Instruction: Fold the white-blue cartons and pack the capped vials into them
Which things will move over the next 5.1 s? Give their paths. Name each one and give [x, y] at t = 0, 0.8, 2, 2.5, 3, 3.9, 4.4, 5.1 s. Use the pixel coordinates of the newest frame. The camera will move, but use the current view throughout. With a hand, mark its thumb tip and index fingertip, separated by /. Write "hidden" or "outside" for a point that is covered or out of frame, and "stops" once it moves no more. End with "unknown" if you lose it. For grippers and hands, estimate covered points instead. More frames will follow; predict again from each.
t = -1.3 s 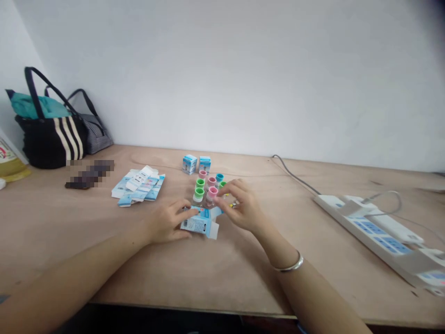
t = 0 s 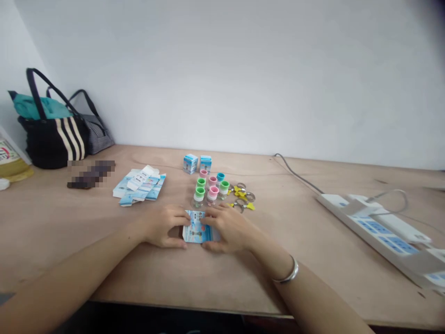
white-blue carton: [197, 227] [195, 225] [144, 180] stops
white-blue carton: [206, 163] [206, 163] [206, 163] [206, 163] [190, 166] [184, 197] [199, 209] [199, 207]
white-blue carton: [191, 163] [191, 163] [191, 163] [184, 167] [174, 173] stops
left hand: [186, 246]/[193, 226] [189, 216]/[195, 213] [191, 168]/[190, 157] unknown
right hand: [206, 244]/[204, 225] [214, 217]/[214, 221] [209, 223]/[209, 220] [209, 225]/[207, 222] [207, 225]/[205, 220] [195, 214]/[187, 194] [197, 209]/[197, 197] [203, 202]/[215, 201]

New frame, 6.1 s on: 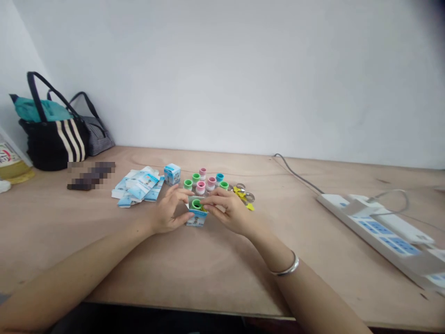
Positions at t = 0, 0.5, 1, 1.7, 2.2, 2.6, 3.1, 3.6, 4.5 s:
white-blue carton: [197, 214] [191, 220] [188, 219] [186, 215] [184, 215] [188, 216] [195, 222] [199, 221] [197, 211]
green-capped vial: [197, 205] [206, 199] [213, 195] [212, 189] stops
key ring with yellow tag: hidden hidden [209, 228] [212, 224] [232, 200] [233, 195] [234, 195] hidden hidden
left hand: [190, 213]/[188, 204] [194, 220]/[196, 216] [189, 222]/[197, 212] [188, 224]/[194, 203] [180, 222]/[186, 206] [184, 223]/[193, 204] [187, 223]/[194, 200] [185, 225]/[195, 205] [182, 207]/[191, 198]
right hand: [207, 205]/[201, 205] [202, 221]/[202, 226] [218, 194]/[218, 196] [220, 227]/[222, 226] [239, 201]/[239, 206] [237, 192]/[239, 195] [201, 219]/[211, 217] [213, 195]/[211, 200] [204, 220]/[200, 202]

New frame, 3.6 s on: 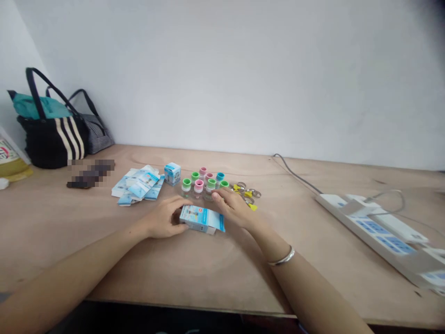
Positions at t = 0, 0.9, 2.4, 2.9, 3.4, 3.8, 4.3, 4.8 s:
white-blue carton: [200, 219] [199, 210] [143, 174] [150, 180] [167, 184] stops
white-blue carton: [172, 173] [172, 173] [172, 173] [172, 173] [174, 163] [194, 186] [200, 206] [200, 213]
left hand: [185, 224]/[195, 204] [183, 206]/[191, 196] [135, 174]/[134, 168] [147, 170]/[141, 164] [174, 163]/[173, 151] [195, 190]/[198, 176] [201, 213]/[205, 193] [196, 220]/[195, 193]
right hand: [214, 194]/[211, 199] [204, 219]/[200, 201] [205, 213]/[205, 199] [205, 215]/[202, 201] [204, 217]/[202, 207] [201, 218]/[204, 187] [200, 221]/[200, 191] [202, 196]/[204, 204]

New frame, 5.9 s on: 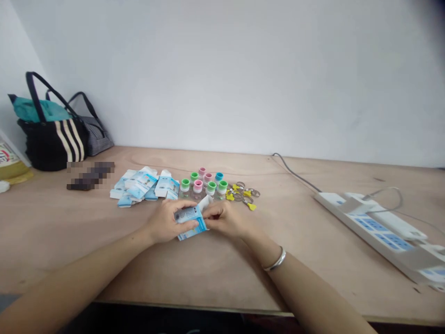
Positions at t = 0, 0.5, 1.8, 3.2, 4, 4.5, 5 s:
white-blue carton: [191, 221] [190, 221] [193, 215] [198, 215] [200, 222] [200, 225] [198, 219]
blue-capped vial: hidden [213, 211] [189, 195] stops
key ring with yellow tag: hidden [209, 230] [211, 230] [237, 202] stops
left hand: [196, 222]/[197, 202] [194, 229]/[198, 209] [191, 228]/[197, 218] [189, 227]/[185, 213] [185, 233]/[186, 222] [185, 231]/[186, 226] [185, 226]/[191, 223]
right hand: [201, 221]/[205, 226] [218, 213]/[225, 214] [217, 236]/[221, 220] [203, 228]/[198, 203] [206, 237]/[199, 215] [207, 239]/[199, 219] [210, 227]/[204, 226]

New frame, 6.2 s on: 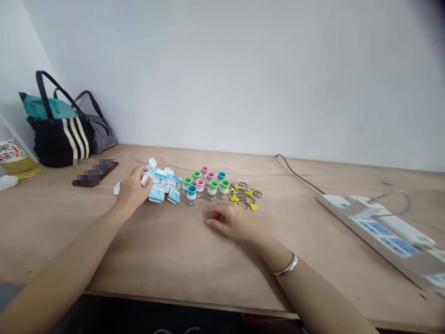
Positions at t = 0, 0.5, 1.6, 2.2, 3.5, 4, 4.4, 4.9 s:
white-blue carton: [154, 176] [158, 182] [162, 183] [193, 202] [198, 208] [201, 212] [200, 213] [206, 206]
left hand: [151, 177]/[148, 170] [188, 224]/[194, 213] [159, 194]/[172, 186] [175, 194]/[176, 187] [186, 210]/[188, 192] [191, 205]/[192, 200] [196, 227]/[196, 203] [188, 205]/[184, 192]
right hand: [211, 221]/[207, 215] [207, 219]/[204, 211] [203, 217]/[202, 204] [208, 219]/[217, 177] [203, 219]/[199, 195] [202, 225]/[198, 200] [199, 227]/[196, 201] [206, 215]/[207, 200]

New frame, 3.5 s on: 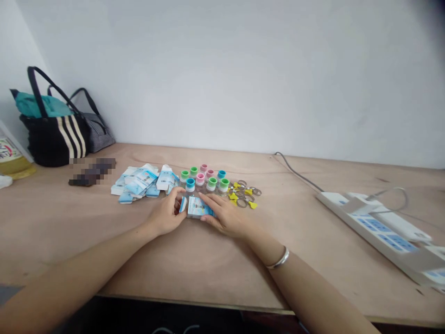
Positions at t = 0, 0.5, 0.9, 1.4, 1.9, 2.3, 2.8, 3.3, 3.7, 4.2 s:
white-blue carton: [168, 179] [168, 179] [168, 179] [168, 179] [167, 180] [171, 166] [198, 214] [200, 213] [200, 212] [203, 210]
white-blue carton: [197, 207] [199, 211] [199, 212] [205, 205] [271, 188] [270, 189] stops
left hand: [185, 209]/[187, 191] [189, 204]/[190, 199] [195, 226]/[195, 202] [186, 204]/[183, 191] [179, 193]/[177, 187] [167, 185]/[167, 181] [179, 221]/[182, 226] [179, 213]/[180, 204] [184, 216]/[187, 209] [176, 210]/[180, 198]
right hand: [202, 218]/[198, 194] [201, 224]/[197, 199] [198, 226]/[195, 200] [205, 214]/[206, 199] [261, 192]/[278, 187] [249, 174]/[257, 169] [204, 231]/[199, 200] [204, 226]/[200, 206] [202, 224]/[202, 207] [205, 221]/[206, 205]

